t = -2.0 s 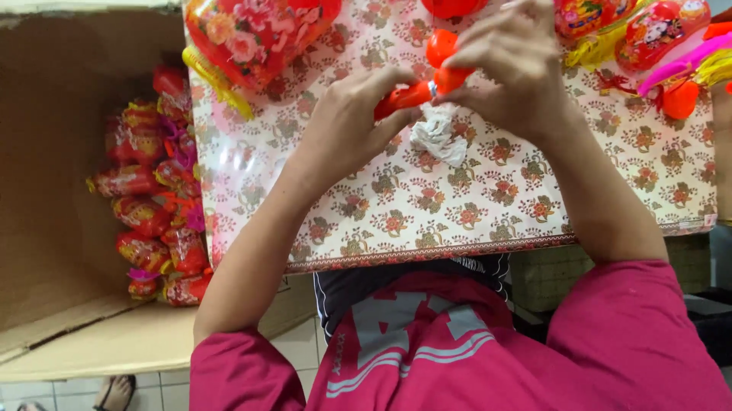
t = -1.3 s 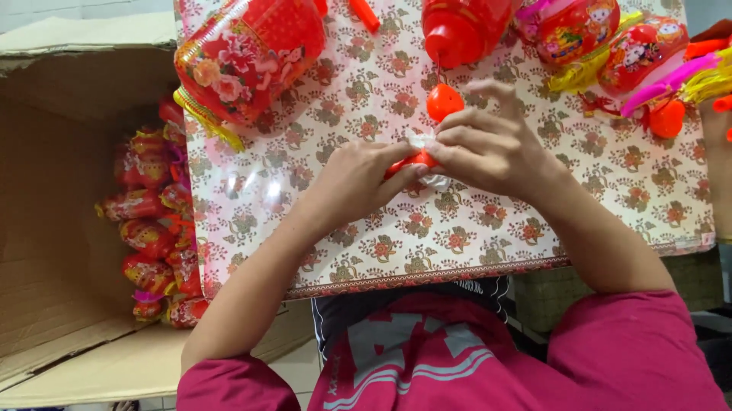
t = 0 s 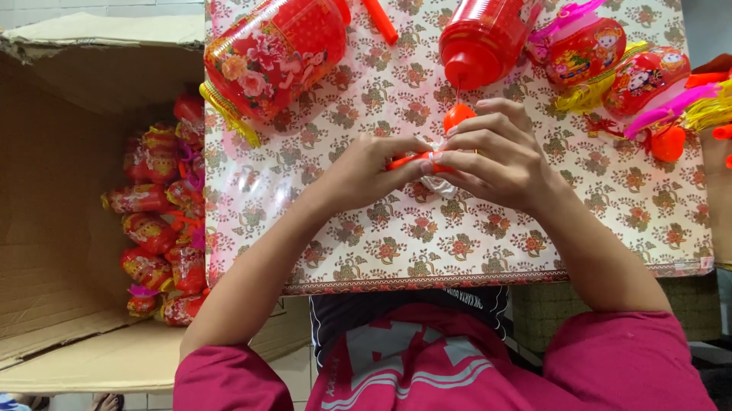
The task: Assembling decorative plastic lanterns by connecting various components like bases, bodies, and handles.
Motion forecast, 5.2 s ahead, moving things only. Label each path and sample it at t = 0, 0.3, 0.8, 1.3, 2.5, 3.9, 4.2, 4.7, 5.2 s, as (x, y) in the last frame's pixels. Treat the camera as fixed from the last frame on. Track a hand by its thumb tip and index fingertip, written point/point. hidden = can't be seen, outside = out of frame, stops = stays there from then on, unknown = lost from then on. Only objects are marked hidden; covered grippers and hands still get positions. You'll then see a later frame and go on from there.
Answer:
orange-red plastic lantern handle: (419, 161) (422, 166) (421, 165) (436, 161) (431, 151) (429, 147) (431, 151) (432, 153) (435, 156)
left hand: (431, 167)/(439, 159) (430, 174)/(436, 164) (432, 173)/(438, 161) (424, 167)/(432, 152) (423, 164)/(425, 143) (423, 157)/(417, 135) (433, 174)/(422, 149) (434, 171)/(424, 154) (429, 174)/(421, 148)
right hand: (433, 165)/(436, 161) (433, 171)/(437, 162) (433, 169)/(435, 164) (431, 171)/(436, 154) (434, 157)/(436, 147) (437, 157)/(443, 135) (438, 161)/(442, 138) stops

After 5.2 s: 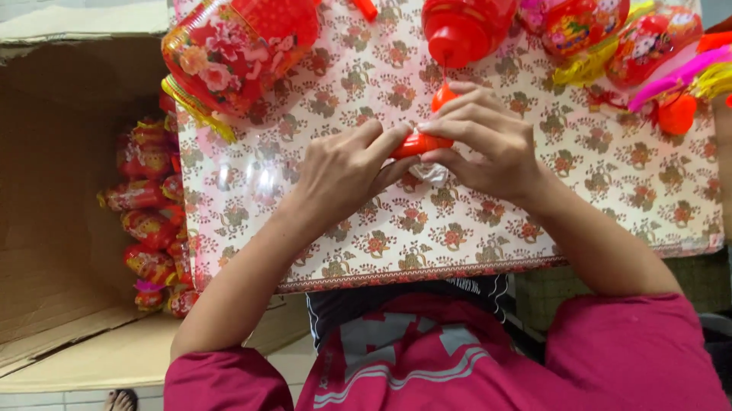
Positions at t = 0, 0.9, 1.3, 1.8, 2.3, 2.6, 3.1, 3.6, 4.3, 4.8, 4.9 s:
orange-red plastic lantern handle: (416, 144) (413, 131) (406, 137) (410, 140) (409, 137) (398, 148) (411, 132) (409, 137) (418, 136) (395, 175) (408, 162)
left hand: (412, 163)/(402, 134) (405, 140)/(400, 119) (403, 144)/(390, 127) (407, 150)/(401, 137) (411, 147)/(405, 126) (403, 159)/(397, 154) (408, 147)/(403, 129) (409, 153)/(404, 133) (413, 156)/(404, 125) (395, 152)/(370, 196) (402, 152)/(391, 191)
right hand: (415, 153)/(420, 131) (415, 143)/(421, 116) (414, 145)/(417, 125) (411, 147)/(414, 127) (412, 149)/(414, 121) (408, 152)/(409, 135) (414, 142)/(417, 118) (420, 145)/(422, 119) (419, 148)/(427, 120) (420, 172)/(416, 162) (421, 159)/(419, 151)

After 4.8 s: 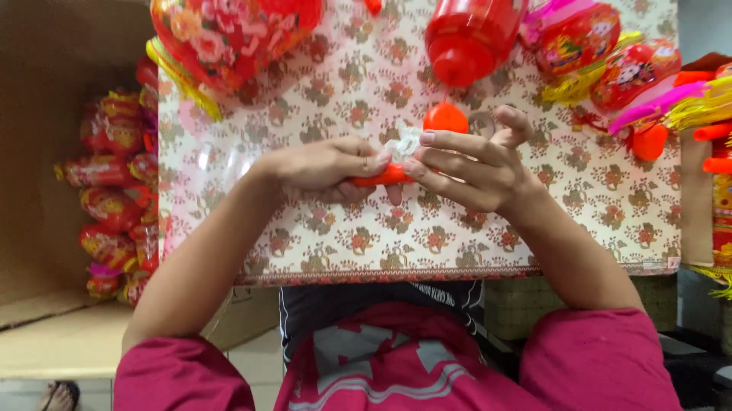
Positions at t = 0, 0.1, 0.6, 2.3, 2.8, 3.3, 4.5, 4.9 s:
red cylindrical lantern with child picture: (474, 34) (474, 34) (474, 34) outside outside outside stops
orange-red plastic lantern handle: (387, 175) (401, 163) (412, 140) (345, 70) (379, 116) (403, 147) (416, 150) (418, 152)
left hand: (389, 152)/(360, 193) (396, 152)/(381, 190) (401, 157)/(402, 124) (354, 88)/(339, 73) (374, 121)/(355, 128) (399, 152)/(404, 137) (405, 159)/(410, 140) (412, 169)/(414, 141)
right hand: (411, 174)/(408, 164) (414, 162)/(412, 153) (408, 150)/(410, 133) outside (504, 47)/outside (409, 158)/(417, 141) (411, 163)/(422, 137) (413, 163)/(425, 141)

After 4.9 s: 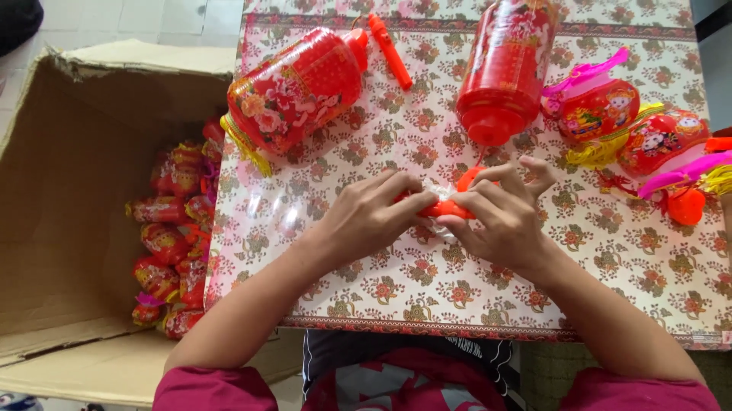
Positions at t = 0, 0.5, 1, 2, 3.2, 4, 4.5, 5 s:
orange-red plastic lantern handle: (439, 208) (430, 210) (419, 213) (404, 187) (389, 167) (386, 169) (405, 169) (395, 149)
blue and white battery: hidden hidden hidden hidden hidden hidden (532, 152) (500, 182)
left hand: (434, 223)/(436, 197) (427, 222)/(430, 199) (416, 204)/(427, 211) (425, 204)/(434, 203) (404, 173)/(408, 171) (412, 195)/(427, 201) (399, 173)/(402, 176) (391, 159)/(403, 143)
right hand: (433, 218)/(445, 198) (431, 223)/(440, 194) (445, 217)/(440, 207) (430, 217)/(431, 190) (495, 209)/(490, 180) (437, 210)/(421, 190) (530, 151)/(539, 140) (492, 188)/(498, 181)

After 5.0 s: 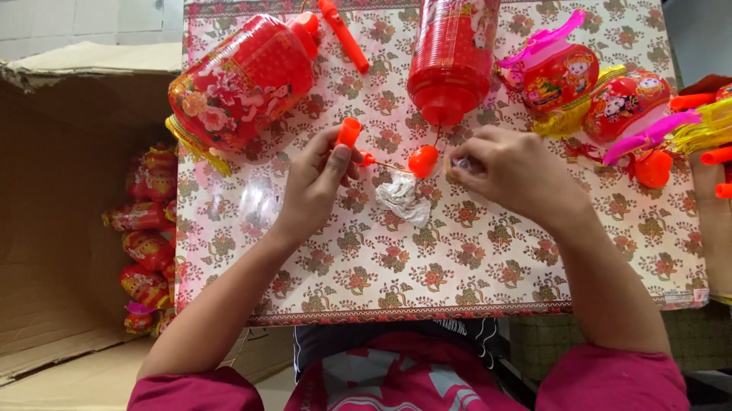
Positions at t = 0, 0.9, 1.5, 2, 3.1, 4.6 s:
orange-red plastic lantern handle: (349, 139) (362, 164) (391, 202) (388, 187) (389, 217) (391, 192)
left hand: (344, 150)/(358, 132) (365, 179)/(361, 161) (393, 208)/(392, 184) (390, 200)/(381, 192) (387, 213)/(396, 217) (389, 204)/(382, 173)
right hand: (456, 170)/(462, 163) (451, 192)/(466, 173) (405, 212)/(404, 189) (415, 192)/(412, 188) (406, 224)/(396, 218) (404, 199)/(405, 183)

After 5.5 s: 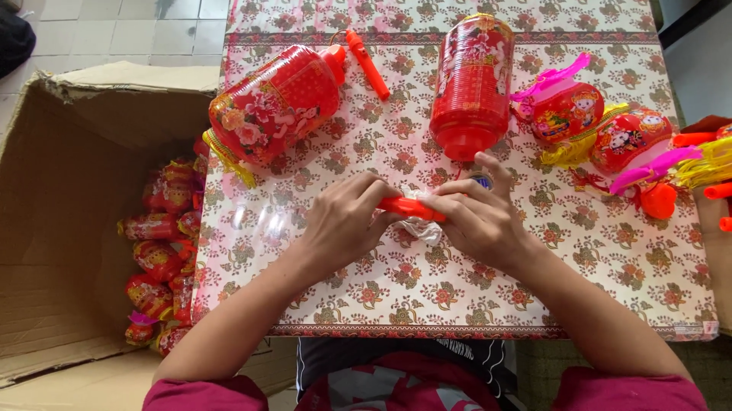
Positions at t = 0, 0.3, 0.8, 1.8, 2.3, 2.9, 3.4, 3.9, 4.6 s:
red cylindrical lantern with child picture: (472, 86) (472, 86) (472, 86) (453, 81) (388, 83) (311, 126) (376, 162) (347, 140) (396, 215)
orange-red plastic lantern handle: (411, 208) (415, 212) (415, 210) (362, 165) (273, 137) (206, 108) (303, 131) (279, 134) (339, 156)
crumpled white cloth: (421, 229) (421, 229) (421, 229) (421, 229) (421, 229) (421, 229) hidden hidden (435, 192)
left hand: (403, 215)/(395, 198) (401, 219)/(397, 221) (409, 219)/(405, 200) (385, 179)/(371, 179) (347, 173)/(306, 110) (243, 137)/(258, 100) (345, 160)/(337, 120) (321, 157)/(342, 136) (400, 220)/(377, 148)
right hand: (428, 206)/(422, 198) (423, 216)/(424, 203) (423, 217)/(432, 197) (480, 132)/(469, 76) (389, 140)/(438, 39) (385, 246)/(392, 203) (498, 156)/(491, 183) (338, 236)/(323, 195) (441, 214)/(436, 131)

